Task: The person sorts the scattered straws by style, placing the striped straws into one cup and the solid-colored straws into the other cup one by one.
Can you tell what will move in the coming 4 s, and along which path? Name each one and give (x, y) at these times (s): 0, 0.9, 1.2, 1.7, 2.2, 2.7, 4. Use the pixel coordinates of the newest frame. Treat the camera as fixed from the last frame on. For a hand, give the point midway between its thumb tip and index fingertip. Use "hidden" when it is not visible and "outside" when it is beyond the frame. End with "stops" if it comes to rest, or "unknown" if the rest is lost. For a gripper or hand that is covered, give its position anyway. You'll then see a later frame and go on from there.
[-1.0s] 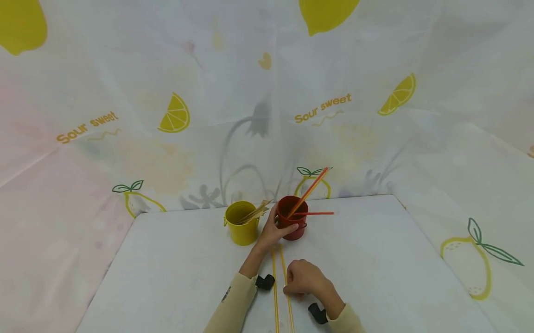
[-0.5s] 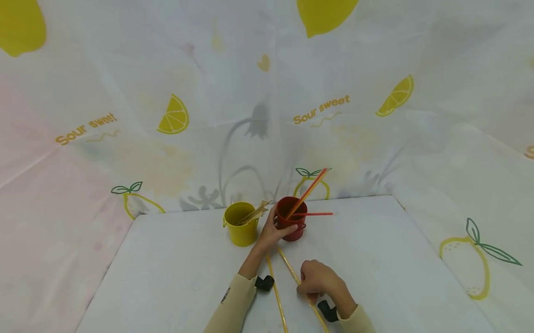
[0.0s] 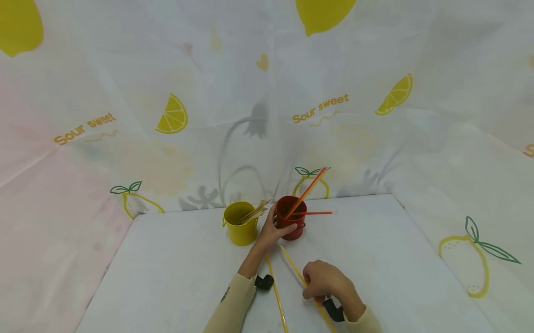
yellow wrapped straw: (307, 288) (320, 232) (327, 207) (325, 203) (311, 212) stops
right hand: (306, 294) (315, 240) (317, 219) (312, 207) (301, 216) (298, 218) (274, 290)

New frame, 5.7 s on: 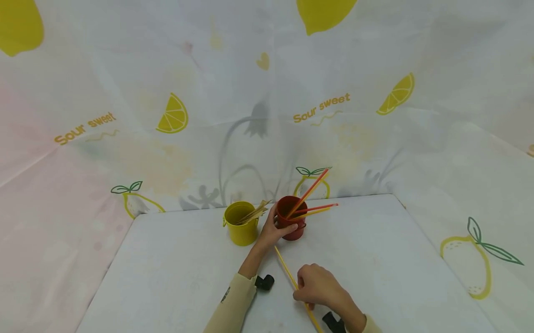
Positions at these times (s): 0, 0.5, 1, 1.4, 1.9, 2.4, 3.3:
yellow wrapped straw: (298, 291) (305, 280) (312, 238) (323, 208) (327, 198) (312, 206) (311, 211)
right hand: (294, 297) (299, 285) (308, 246) (313, 218) (315, 201) (304, 212) (299, 221)

